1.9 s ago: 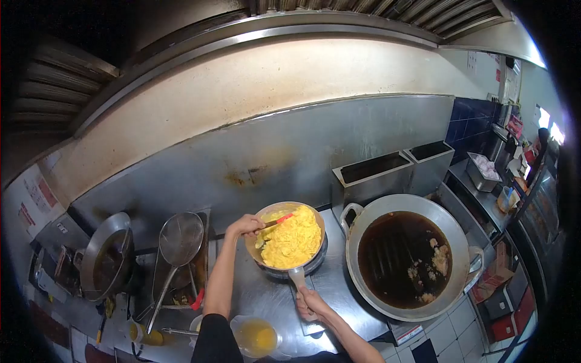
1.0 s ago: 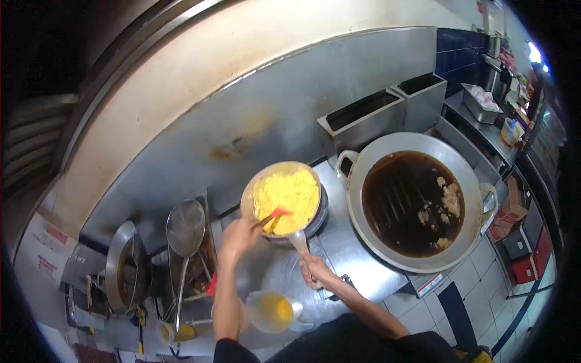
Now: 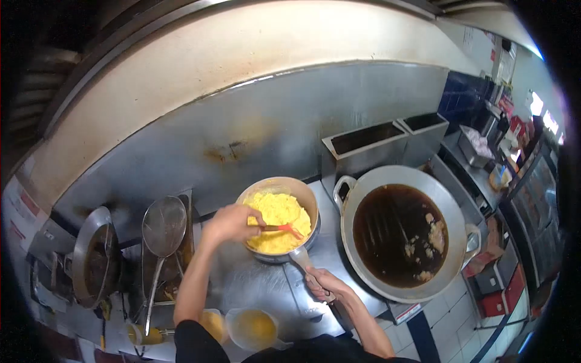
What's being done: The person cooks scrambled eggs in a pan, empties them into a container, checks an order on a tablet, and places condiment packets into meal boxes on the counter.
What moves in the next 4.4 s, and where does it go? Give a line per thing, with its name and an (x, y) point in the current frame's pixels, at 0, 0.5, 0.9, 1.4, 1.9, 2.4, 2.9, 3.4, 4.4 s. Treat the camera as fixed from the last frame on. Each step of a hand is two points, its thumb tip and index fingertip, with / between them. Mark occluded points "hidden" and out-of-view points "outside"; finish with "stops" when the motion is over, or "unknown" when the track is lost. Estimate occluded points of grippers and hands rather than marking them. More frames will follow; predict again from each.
red spatula with wooden handle: (276, 228) (278, 237) (279, 230) (279, 241) (260, 225) (263, 227) (247, 243) (257, 204) (276, 243)
left hand: (261, 236)/(266, 229) (269, 247)/(264, 242) (264, 242)/(259, 235) (262, 252)/(256, 250) (251, 236)/(248, 229) (257, 238)/(254, 234) (236, 255)/(231, 245) (250, 205)/(251, 208) (264, 254)/(264, 247)
right hand: (309, 269)/(309, 281) (293, 272)/(289, 285) (296, 274)/(293, 287) (314, 264)/(315, 278) (298, 274)/(295, 287) (289, 276)/(286, 288) (294, 276)/(291, 288) (283, 277)/(280, 289) (310, 268)/(312, 280)

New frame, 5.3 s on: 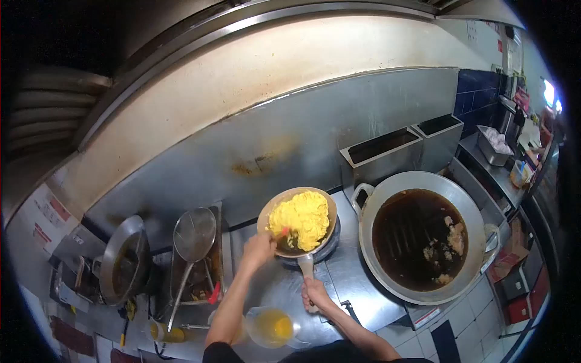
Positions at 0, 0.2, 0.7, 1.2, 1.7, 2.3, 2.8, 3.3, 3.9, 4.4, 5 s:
red spatula with wooden handle: (281, 235) (291, 222) (274, 215) (278, 242) (270, 242) (286, 218) (265, 250) (289, 219) (261, 211) (287, 219) (271, 233)
left hand: (275, 243)/(272, 239) (288, 227)/(285, 224) (267, 224)/(263, 219) (271, 247)/(270, 240) (261, 252)/(261, 243) (284, 225)/(280, 221) (252, 260)/(255, 255) (283, 226)/(282, 222) (253, 216)/(252, 219) (274, 225)/(279, 222) (265, 241)/(266, 235)
right hand: (305, 276)/(303, 288) (305, 276)/(303, 288) (307, 277)/(305, 288) (306, 276)/(303, 288) (313, 274)/(312, 285) (311, 275)/(310, 287) (313, 274)/(311, 286) (314, 274)/(312, 286) (331, 328)/(329, 329) (336, 322)/(340, 326) (314, 271)/(308, 278)

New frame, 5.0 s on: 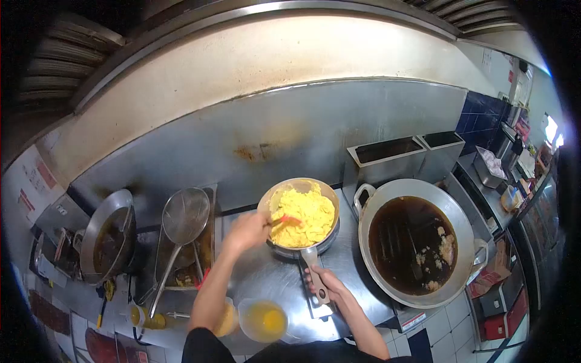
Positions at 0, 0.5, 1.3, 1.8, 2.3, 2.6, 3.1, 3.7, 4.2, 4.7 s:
frying pan with beige handle: (299, 216) (297, 219) (423, 350) hidden hidden hidden hidden hidden hidden hidden
red spatula with wooden handle: (279, 221) (256, 217) outside hidden hidden hidden hidden hidden hidden hidden
left hand: (272, 229)/(272, 223) (242, 232)/(241, 223) outside unknown
right hand: (314, 265)/(307, 271) (295, 271)/(298, 279) outside outside outside unknown

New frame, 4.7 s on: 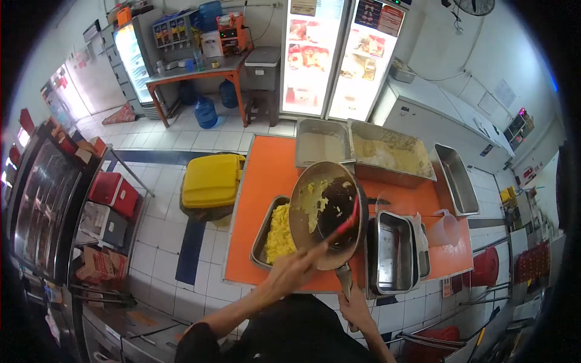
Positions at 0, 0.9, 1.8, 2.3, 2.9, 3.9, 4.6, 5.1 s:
frying pan with beige handle: (329, 217) (313, 213) (315, 221) (318, 220) (315, 217) (304, 215) (270, 227) (241, 287)
red spatula with wooden handle: (336, 233) (278, 228) (284, 244) (284, 219) (286, 236) (261, 241) (232, 261) (230, 309)
left hand: (314, 262)/(324, 244) (274, 257)/(272, 241) (271, 270)/(270, 260) (273, 248)/(273, 238) (269, 257)/(269, 248) (259, 261)/(264, 250) (246, 274)/(242, 265) (250, 325)/(233, 313)
right hand: (339, 293)/(342, 291) (316, 291)/(328, 273) (323, 295)/(330, 288) (324, 295)/(330, 290) (326, 289)/(331, 284) (298, 270)/(303, 263) (270, 280)/(274, 275) (284, 313)/(286, 311)

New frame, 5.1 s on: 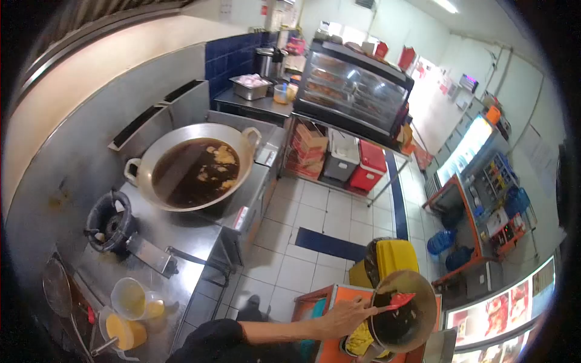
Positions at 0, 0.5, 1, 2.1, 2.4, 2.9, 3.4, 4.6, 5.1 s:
frying pan with beige handle: (403, 312) (240, 213) (98, 200) (101, 215) stops
red spatula with wooden handle: (389, 306) (244, 248) (82, 211) (82, 211) (82, 211) (82, 211) (82, 211) (95, 213) (76, 273)
left hand: (363, 319)/(381, 307) (196, 319)/(197, 302) (112, 345)/(108, 340) (121, 276)/(121, 271) (117, 291)/(115, 285) (122, 317)/(120, 311) outside (90, 224)/(88, 220) (73, 285)/(70, 283)
right hand: (357, 343)/(354, 343) (258, 308)/(259, 311) (115, 256)/(120, 258) (125, 234)/(126, 250) (181, 268)/(180, 278) (174, 267)/(173, 272) (171, 270)/(174, 271) stops

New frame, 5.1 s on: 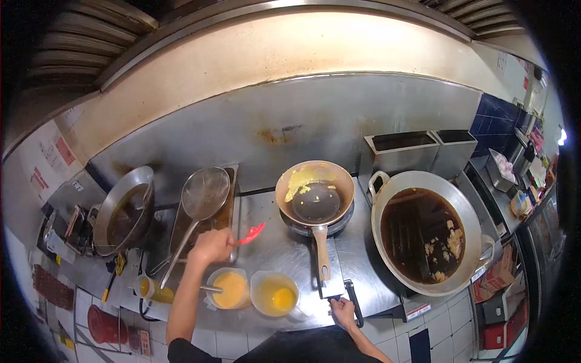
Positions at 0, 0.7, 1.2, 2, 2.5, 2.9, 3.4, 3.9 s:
red spatula with wooden handle: (245, 239) (259, 237) (265, 240) (265, 240) (265, 240) (265, 240) hidden hidden
left hand: (231, 246)/(229, 240) (256, 249)/(253, 246) unknown

